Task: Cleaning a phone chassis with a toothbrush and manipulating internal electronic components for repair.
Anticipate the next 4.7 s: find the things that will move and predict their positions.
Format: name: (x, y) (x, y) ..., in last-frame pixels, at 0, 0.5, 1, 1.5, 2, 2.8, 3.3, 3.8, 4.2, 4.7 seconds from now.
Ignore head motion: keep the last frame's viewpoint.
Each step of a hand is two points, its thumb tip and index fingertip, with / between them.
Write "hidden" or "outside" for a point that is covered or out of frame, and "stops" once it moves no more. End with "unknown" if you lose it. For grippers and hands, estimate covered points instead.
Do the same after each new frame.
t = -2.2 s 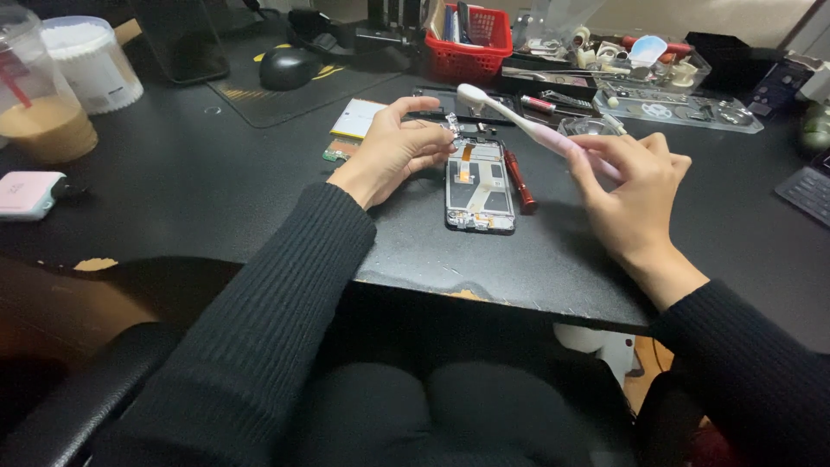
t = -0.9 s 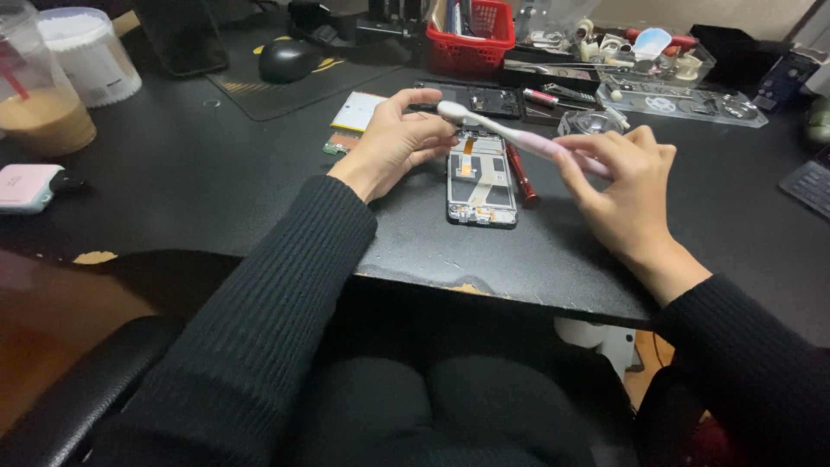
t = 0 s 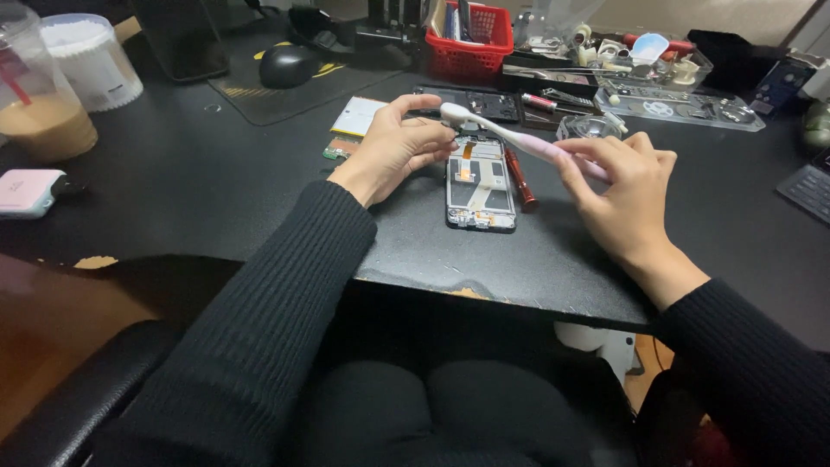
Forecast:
pink and white toothbrush: (528, 143) (532, 141) (535, 139) (530, 142) (538, 136) (536, 140) (636, 73) (788, 94) (753, 119) (733, 127)
small blue circuit board: (455, 128) (454, 127) (454, 126) (454, 128) (451, 123) (454, 125) (451, 121) (449, 127) (450, 127) (446, 63)
left hand: (454, 134)/(439, 102) (454, 135)/(440, 101) (455, 134)/(440, 102) (453, 136)/(440, 102) (453, 135)/(439, 102) (454, 135)/(440, 102) (453, 135)/(442, 104) (451, 146)/(443, 114) (451, 141)/(450, 113) (444, 67)/(434, 57)
right hand: (553, 159)/(555, 152) (556, 156)/(558, 152) (560, 153)/(561, 153) (553, 159)/(558, 152) (563, 152)/(566, 146) (561, 157)/(561, 153) (645, 116)/(635, 114) (728, 129)/(738, 130) (716, 144)/(751, 127) (560, 127)/(558, 124)

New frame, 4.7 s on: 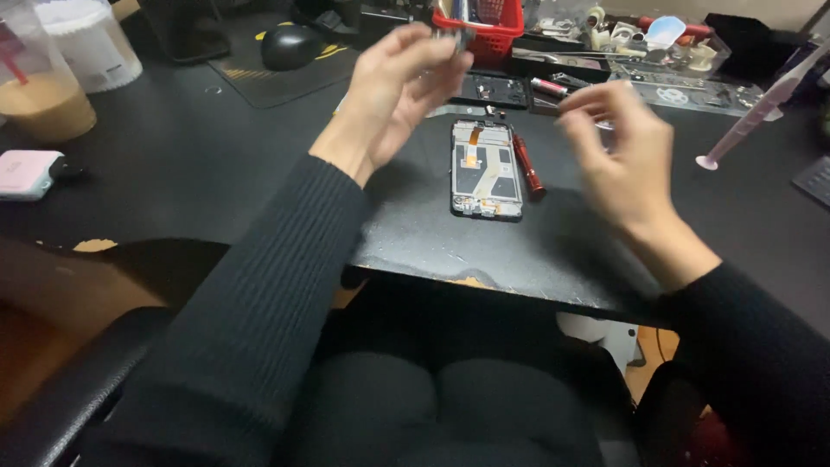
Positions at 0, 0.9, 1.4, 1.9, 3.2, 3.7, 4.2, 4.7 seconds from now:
small blue circuit board: (454, 42) (431, 75) (445, 86) (475, 110) (496, 123) (484, 154) (483, 185) (484, 185)
open phone chassis with orange ribbon cable: (485, 170) (484, 168) (476, 164) (466, 165) (469, 174) stops
left hand: (452, 47)/(442, 36) (423, 80)/(416, 64) (442, 85)/(430, 74) (471, 94)/(462, 93) (492, 129)/(492, 110) (484, 144)/(484, 141) (479, 170)/(474, 184) (469, 176)/(467, 191)
right hand: (572, 112)/(570, 108) (469, 201)/(491, 153) (475, 203)/(482, 168) (470, 205)/(476, 177) (539, 165)/(550, 140) (515, 174)/(503, 172) (522, 166)/(516, 187) (507, 180)/(505, 182)

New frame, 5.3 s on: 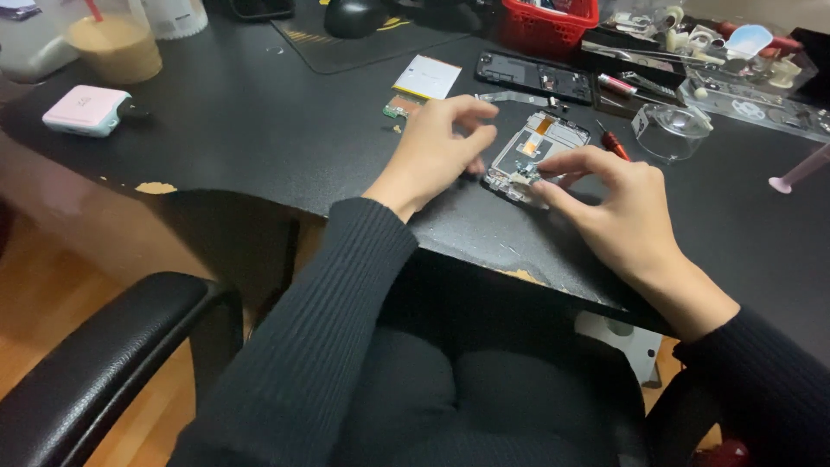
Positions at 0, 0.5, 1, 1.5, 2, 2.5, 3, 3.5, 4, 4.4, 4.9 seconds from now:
small blue circuit board: (527, 171) (498, 180) (503, 184) (508, 185) (515, 188) (513, 187) (511, 184) (500, 181) (507, 183) (510, 183) (516, 178)
left hand: (495, 131)/(504, 117) (487, 161)/(491, 169) (503, 176)/(498, 178) (504, 180)/(497, 179) (508, 183)/(499, 180) (506, 184)/(499, 179) (510, 169)/(493, 179) (490, 174)/(494, 182) (497, 176)/(494, 181) (506, 181)/(496, 180) (509, 177)/(491, 181)
right hand: (536, 187)/(541, 172) (509, 197)/(511, 186) (512, 195)/(513, 188) (512, 196)/(514, 188) (551, 176)/(529, 180) (576, 189)/(524, 185) (574, 186)/(523, 181) (528, 183)/(510, 176) (520, 191)/(518, 188) (519, 193)/(519, 189) (523, 191)/(525, 183)

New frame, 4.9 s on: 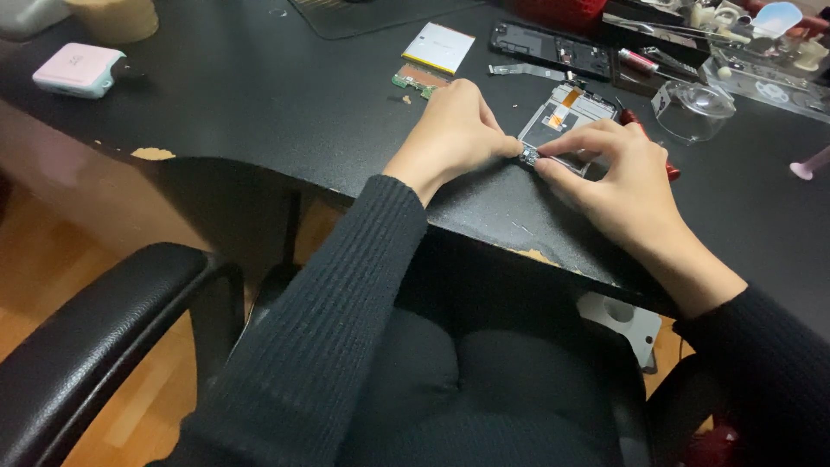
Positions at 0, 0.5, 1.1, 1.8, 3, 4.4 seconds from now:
open phone chassis with orange ribbon cable: (567, 128) (567, 128) (567, 128) (567, 128) (567, 128) (585, 143)
left hand: (522, 153)/(503, 157) (519, 147)/(503, 157) (512, 145)/(515, 147) (518, 138)/(515, 146) (527, 148)/(512, 148) (490, 107)/(517, 113)
right hand: (536, 167)/(538, 160) (557, 144)/(545, 148) (539, 167)/(542, 153) (540, 166)/(544, 153) (586, 152)/(553, 145) (679, 155)/(667, 153)

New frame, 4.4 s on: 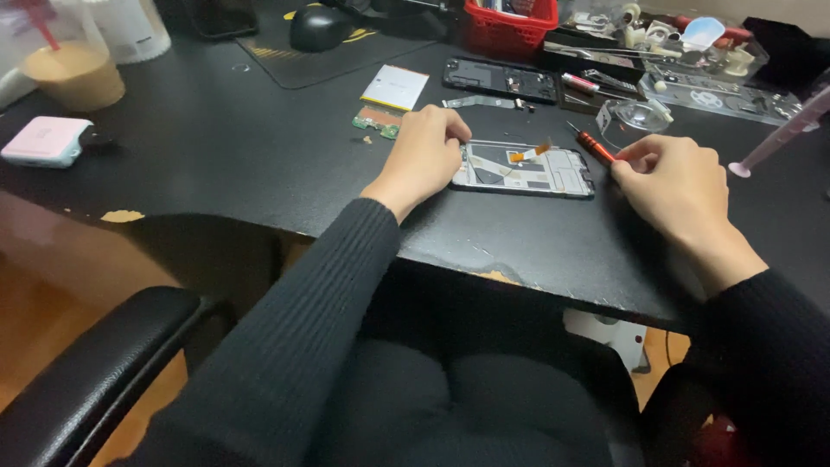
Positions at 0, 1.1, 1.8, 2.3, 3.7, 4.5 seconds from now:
red precision screwdriver: (602, 153) (573, 150) stops
left hand: (446, 138)/(472, 141) (465, 136)/(478, 130) (463, 140)/(478, 137) (462, 138)/(478, 134) (519, 179)/(500, 128) (512, 180)/(498, 130)
right hand: (624, 166)/(615, 164) (523, 186)/(529, 182) (569, 194)/(577, 198) (609, 201)/(613, 202) (569, 185)/(568, 180) (588, 167)/(580, 171)

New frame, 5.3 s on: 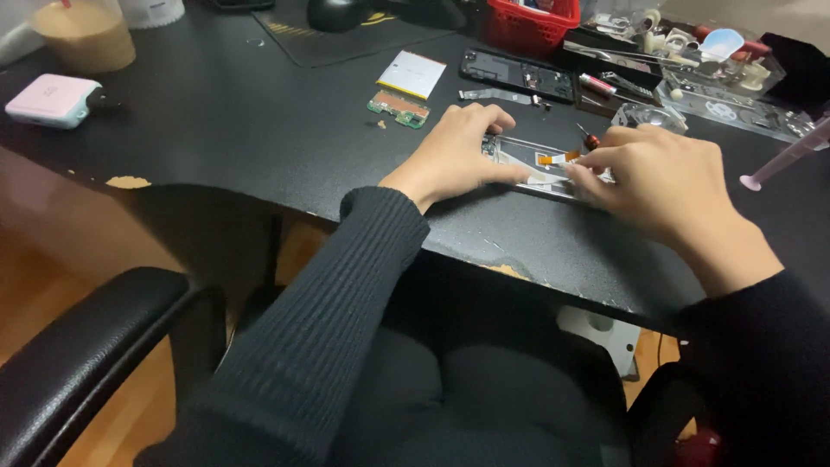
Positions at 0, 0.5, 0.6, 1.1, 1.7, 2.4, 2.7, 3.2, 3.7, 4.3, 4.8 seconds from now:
open phone chassis with orange ribbon cable: (547, 170) (549, 168) (550, 165) (552, 162) (552, 164) (551, 167) (551, 168) (574, 170) stops
green motherboard with copper shield: (398, 109) (398, 109) (398, 109) (398, 109) (398, 109) (398, 109) (398, 109) (398, 109) (405, 110) (503, 35) (614, 105)
left hand: (526, 179)/(514, 129) (526, 177)/(515, 131) (524, 177)/(514, 131) (521, 175)/(511, 130) (522, 174)/(513, 130) (520, 172)/(511, 133) (518, 172)/(511, 133) (510, 122)/(497, 115) (419, 119)/(354, 55) (481, 18)/(502, 37) (603, 61)/(606, 115)
right hand: (570, 171)/(581, 173) (563, 165)/(585, 176) (562, 166)/(583, 178) (580, 156)/(589, 184) (587, 148)/(588, 185) (587, 150)/(588, 183) (586, 150)/(587, 183) (597, 141)/(593, 169) (611, 140)/(590, 161) (622, 141)/(621, 115) (597, 150)/(626, 104)

